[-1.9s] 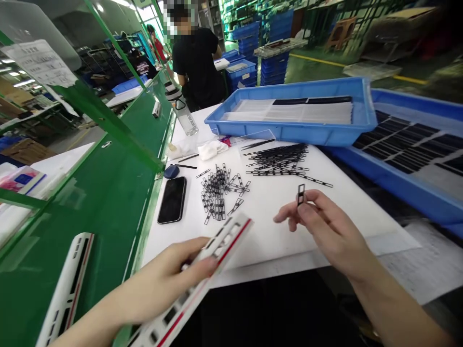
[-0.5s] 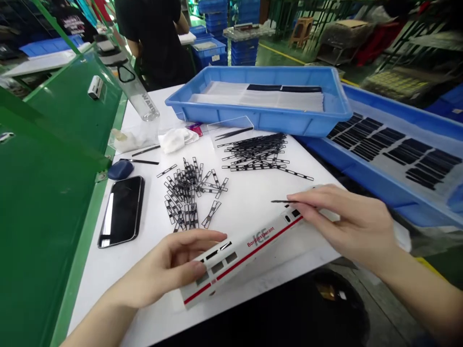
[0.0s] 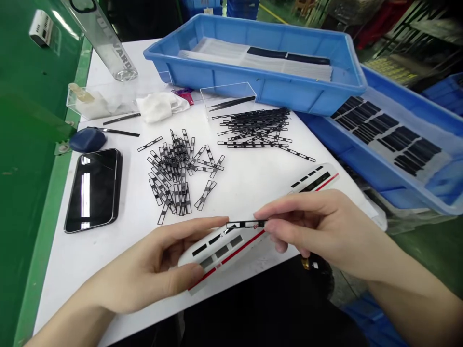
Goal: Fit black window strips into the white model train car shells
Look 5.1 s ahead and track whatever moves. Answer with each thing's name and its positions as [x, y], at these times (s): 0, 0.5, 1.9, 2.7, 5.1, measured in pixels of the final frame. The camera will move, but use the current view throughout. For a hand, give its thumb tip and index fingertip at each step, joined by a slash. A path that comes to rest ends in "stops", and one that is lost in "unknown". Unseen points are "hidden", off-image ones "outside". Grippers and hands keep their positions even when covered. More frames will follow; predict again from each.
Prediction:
white model train car shell: [259, 229] [262, 218] [259, 216] [271, 174] hidden
short black window frame: [247, 225] [233, 259] [225, 243] [216, 242] hidden
left hand: [210, 262]/[229, 223] [209, 268]/[229, 221] [214, 251]/[226, 223] [206, 255]/[207, 221] unknown
right hand: [261, 226]/[253, 223] [250, 247]/[244, 244] [249, 237]/[243, 237] [217, 239]/[260, 217] [414, 148]/[419, 144]

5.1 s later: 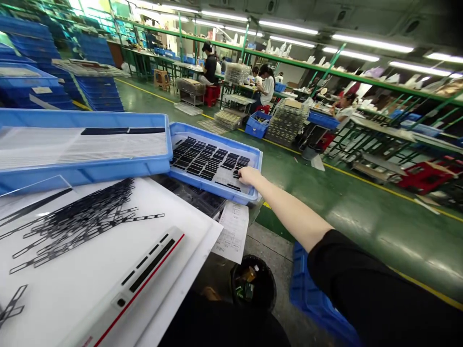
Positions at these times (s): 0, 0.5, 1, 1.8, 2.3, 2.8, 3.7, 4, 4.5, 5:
short dark tinted window strip: hidden [234, 172] [61, 325] outside outside outside outside outside outside outside
right hand: [234, 175]/[236, 171] [226, 172]/[228, 171] outside/[57, 280] outside outside outside unknown

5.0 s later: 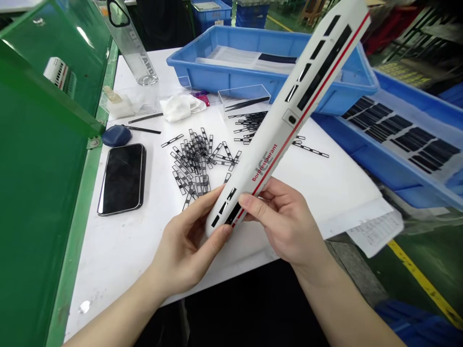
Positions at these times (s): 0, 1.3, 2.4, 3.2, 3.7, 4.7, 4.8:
white model train car shell: [279, 135] [278, 143] [253, 150] [253, 150] [282, 154] [306, 144] [328, 138]
short dark tinted window strip: [234, 212] [230, 212] [222, 224] [221, 228] [233, 240] [255, 232] [262, 237]
left hand: [231, 227]/[231, 188] [228, 226]/[229, 188] [224, 212]/[234, 200] [230, 210]/[238, 196] [231, 226]/[246, 200] [248, 260]/[253, 200] [252, 268]/[254, 199]
right hand: [238, 196]/[237, 189] [242, 205]/[238, 190] [232, 220]/[233, 235] [236, 213]/[218, 206] [254, 220]/[242, 216] [260, 229]/[261, 198] [261, 237]/[268, 194]

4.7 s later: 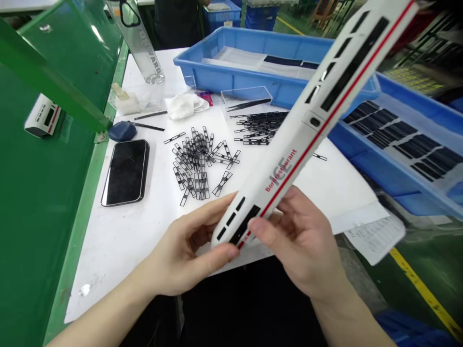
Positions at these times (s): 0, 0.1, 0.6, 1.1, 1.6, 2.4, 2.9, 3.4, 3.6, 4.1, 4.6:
white model train car shell: [297, 145] [318, 139] [412, 91] [251, 222] [228, 213] [225, 227] [225, 232] [248, 222] [250, 223] [242, 229] [244, 232]
short dark tinted window strip: [245, 226] [250, 230] [365, 196] hidden hidden hidden hidden hidden hidden hidden hidden
long black window frame: [313, 154] [313, 154] [313, 154] [313, 154] [306, 147] [268, 205] [270, 203] [266, 183] [267, 183] [262, 183] [267, 188]
left hand: [237, 252]/[245, 195] [241, 260]/[246, 195] [251, 196]/[278, 172] [268, 227]/[259, 220] [229, 221]/[232, 197] [220, 227]/[257, 200] [250, 214]/[256, 216] [253, 229]/[250, 216] [256, 237]/[250, 214] [250, 229]/[256, 195] [253, 231]/[253, 195]
right hand: [250, 223]/[252, 194] [250, 231]/[258, 190] [355, 204]/[343, 188] [335, 207]/[307, 207] [307, 142]/[300, 151] [289, 188]/[284, 195] [282, 187]/[281, 192] [269, 199]/[273, 179] [249, 219]/[253, 199] [246, 215]/[247, 195] [254, 199]/[249, 189]

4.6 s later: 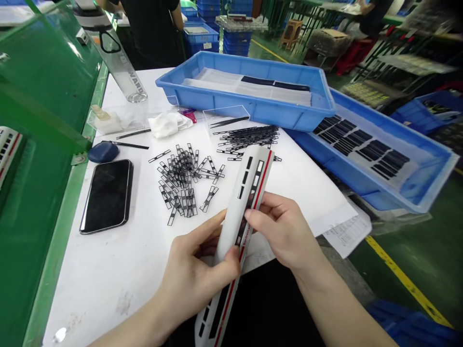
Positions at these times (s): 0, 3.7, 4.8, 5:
white model train car shell: [231, 249] [210, 228] [205, 250] [204, 252]
long black window frame: [250, 202] [224, 196] [226, 201] [226, 202]
long dark tinted window strip: hidden [329, 119] [265, 188] [261, 193]
left hand: [240, 246]/[238, 210] [209, 220]/[207, 211] [210, 234]/[220, 205] [212, 233]/[221, 205]
right hand: [238, 215]/[233, 207] [323, 106]/[322, 120] [271, 177]/[279, 180] [263, 187]/[274, 186]

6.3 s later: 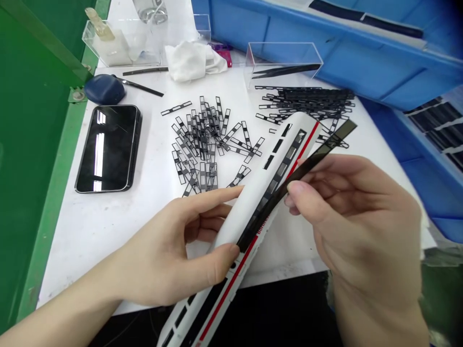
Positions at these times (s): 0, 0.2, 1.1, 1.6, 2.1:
white model train car shell: [233, 246] [231, 245] [248, 234] [249, 230] [246, 245]
long dark tinted window strip: [295, 181] [294, 184] [282, 177] [283, 168] [281, 173]
left hand: [244, 248]/[257, 195] [239, 245]/[254, 196] [253, 249]/[258, 191] [260, 257]/[262, 183] [262, 249]/[250, 184]
right hand: [289, 187]/[307, 168] [285, 189]/[305, 172] [280, 183]/[312, 140] [247, 223]/[254, 203] [254, 213]/[256, 195]

